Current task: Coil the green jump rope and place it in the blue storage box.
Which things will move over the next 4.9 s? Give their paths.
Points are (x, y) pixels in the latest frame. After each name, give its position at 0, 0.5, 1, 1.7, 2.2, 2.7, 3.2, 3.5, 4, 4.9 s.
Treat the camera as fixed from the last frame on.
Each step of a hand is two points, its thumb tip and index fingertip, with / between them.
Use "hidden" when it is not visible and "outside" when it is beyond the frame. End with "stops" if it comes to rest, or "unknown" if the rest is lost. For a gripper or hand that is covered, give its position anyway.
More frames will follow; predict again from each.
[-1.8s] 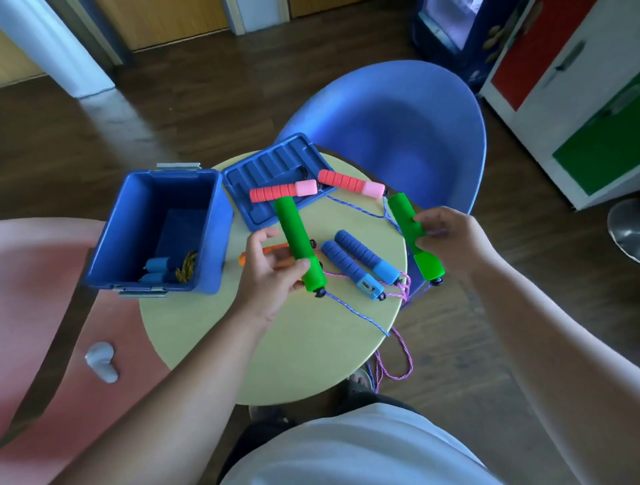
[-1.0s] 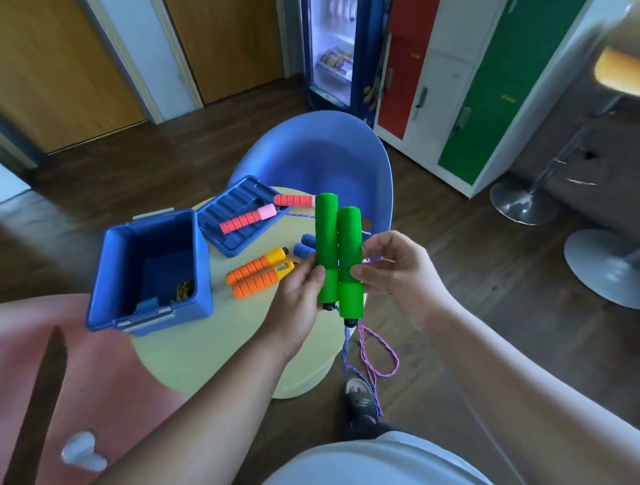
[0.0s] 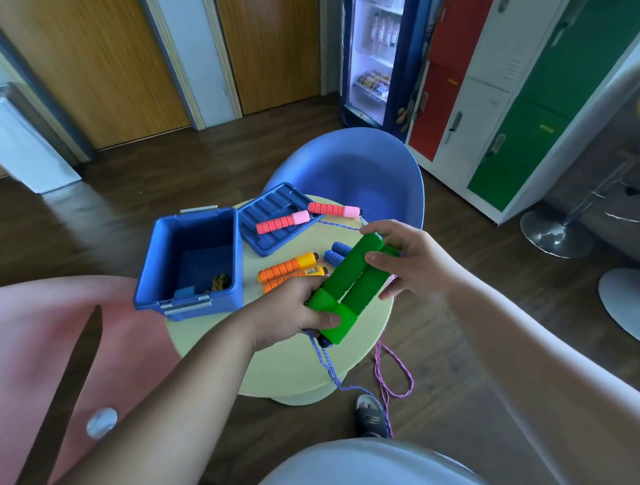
green-handled jump rope: (352, 286) (309, 269) (271, 267) (221, 247) (214, 251) (214, 260) (219, 238) (234, 243) (229, 272) (256, 268)
left hand: (337, 318)/(346, 295) (279, 265)/(270, 251) (234, 261)/(231, 248) (202, 290)/(212, 285) (227, 282)/(219, 276) (226, 282)/(219, 283) (263, 285)/(279, 281) (260, 286)/(255, 294) (249, 209)/(236, 228) (235, 208)/(248, 213)
right hand: (367, 255)/(360, 233) (340, 254)/(344, 236) (310, 241)/(302, 235) (255, 224)/(252, 216) (249, 234)/(248, 225) (245, 245)/(247, 235) (247, 229)/(252, 219) (265, 232)/(267, 220) (256, 242)/(263, 234) (296, 223)/(292, 230)

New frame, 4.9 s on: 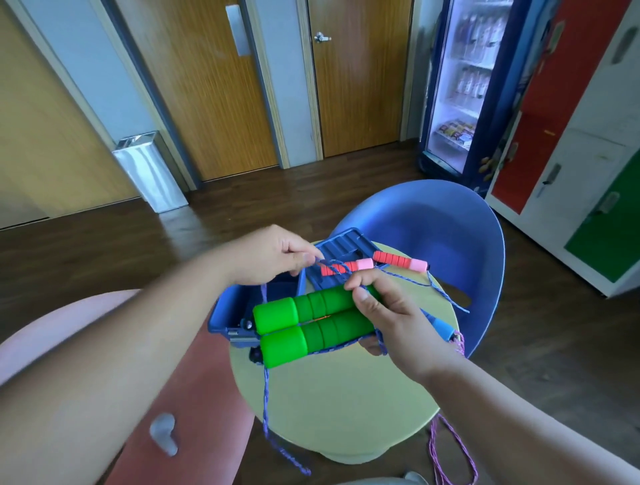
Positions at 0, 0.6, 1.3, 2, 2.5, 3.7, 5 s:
green-handled jump rope: (315, 322) (317, 276) (307, 312) (321, 320) (339, 257) (324, 269) (321, 297)
left hand: (305, 260)/(315, 265) (351, 311)/(352, 339) (336, 263)/(312, 273) (330, 242)/(330, 241) (375, 288)/(367, 315) (319, 243)/(319, 256) (322, 215)/(316, 236)
right hand: (358, 287)/(353, 293) (348, 274)/(343, 264) (327, 309)/(321, 295) (351, 307)/(357, 300) (363, 251)/(361, 244) (356, 261)/(354, 245) (342, 284)/(341, 268)

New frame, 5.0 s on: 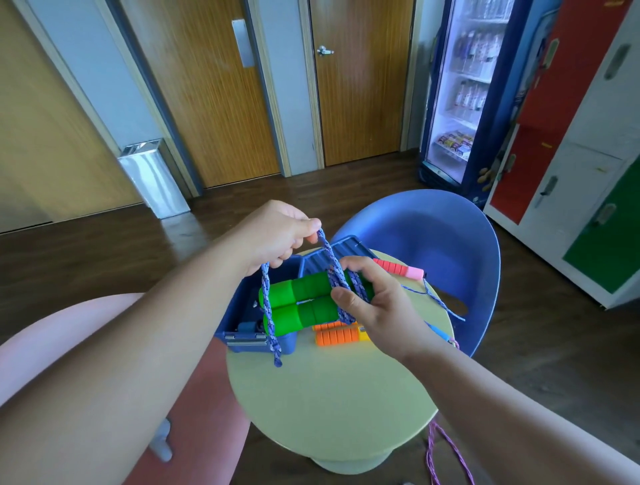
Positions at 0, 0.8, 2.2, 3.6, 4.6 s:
green-handled jump rope: (315, 301) (338, 259) (345, 285) (300, 253) (294, 241)
left hand: (317, 222)/(312, 242) (350, 307)/(362, 328) (297, 278)/(300, 278) (338, 292)/(344, 297) (260, 223)/(251, 227)
right hand: (335, 288)/(334, 272) (367, 252)/(366, 242) (360, 286)/(366, 262) (313, 239)/(318, 228) (313, 217)/(326, 219)

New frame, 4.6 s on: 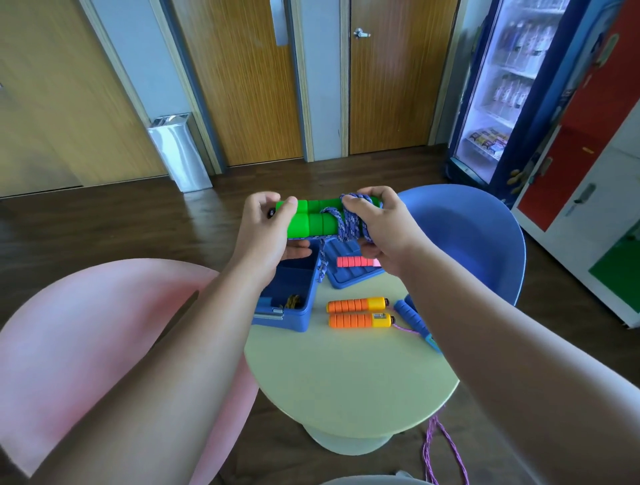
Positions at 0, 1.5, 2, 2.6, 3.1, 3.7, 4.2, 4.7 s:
green-handled jump rope: (324, 218) (282, 228) (291, 251) (312, 272) (337, 288) (349, 288) (377, 284) (358, 285)
left hand: (292, 197)/(283, 201) (247, 216)/(250, 230) (252, 243)/(251, 246) (284, 259)/(280, 252) (313, 278)/(308, 267) (327, 278)/(327, 271) (342, 266)/(344, 259) (298, 300)/(304, 291)
right hand: (345, 196)/(357, 199) (289, 287)/(294, 271) (340, 267)/(336, 271) (364, 250)/(352, 262) (362, 264)/(357, 260) (362, 285)/(356, 269) (392, 303)/(383, 277) (362, 302)/(368, 287)

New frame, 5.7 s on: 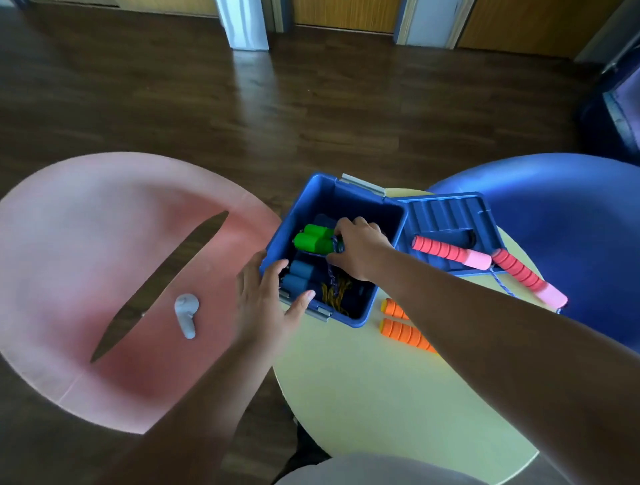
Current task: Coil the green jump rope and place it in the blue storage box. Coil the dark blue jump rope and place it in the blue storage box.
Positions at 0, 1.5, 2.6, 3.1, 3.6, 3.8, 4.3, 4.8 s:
green-handled jump rope: (322, 241) (328, 256) stops
dark blue-handled jump rope: (590, 442) (590, 442) (590, 442) (590, 442) (590, 442) (590, 442) (590, 442) (567, 403)
orange-handled jump rope: (405, 326) (405, 326) (426, 329) (460, 316) (441, 325) (436, 326) (443, 330) (449, 330)
left hand: (308, 292)/(284, 266) (327, 306)/(316, 283) (425, 328)/(406, 322) (436, 333)/(428, 319) (437, 325)/(430, 312) (430, 322)/(419, 316) (436, 341)/(443, 320) (448, 348)/(465, 323)
right hand: (327, 257)/(340, 232) (369, 252)/(366, 243) (466, 324)/(453, 311) (505, 314)/(510, 302) (476, 331)/(472, 319) (469, 336)/(464, 322) (495, 339)/(488, 324) (514, 409)/(528, 380)

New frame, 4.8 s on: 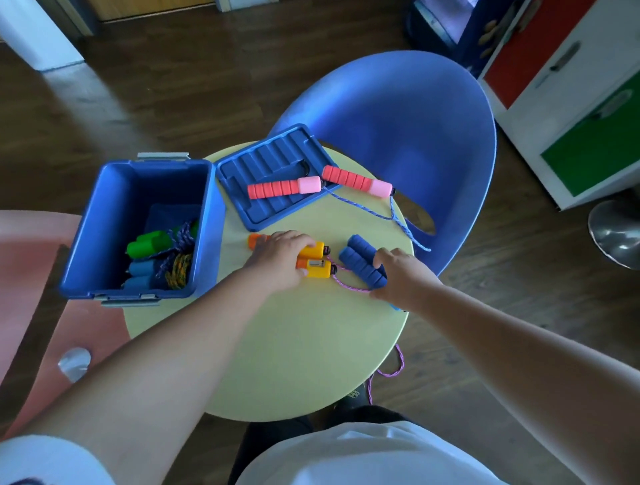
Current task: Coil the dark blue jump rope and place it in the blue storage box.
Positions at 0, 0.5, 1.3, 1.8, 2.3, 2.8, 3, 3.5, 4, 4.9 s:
dark blue-handled jump rope: (368, 266) (393, 242) (359, 266) (403, 260) (438, 355) hidden hidden hidden hidden outside
orange-handled jump rope: (298, 256) (303, 273) (302, 278) (268, 302) stops
left hand: (306, 272)/(313, 243) (303, 292)/(314, 259) (311, 296)/(313, 256) (372, 243)/(356, 240) (365, 266)/(362, 250) (138, 459)/(151, 329) outside/(110, 369) outside/(87, 405) (18, 344)/outside (62, 360)/(68, 350)
right hand: (372, 294)/(377, 266) (388, 257)/(394, 240) (361, 285)/(361, 260) (378, 255)/(385, 242) (390, 277)/(404, 265) (199, 363)/(258, 327) (188, 381)/(190, 305) (172, 422)/(154, 365) (168, 344)/(152, 308) (138, 297)/(133, 255)

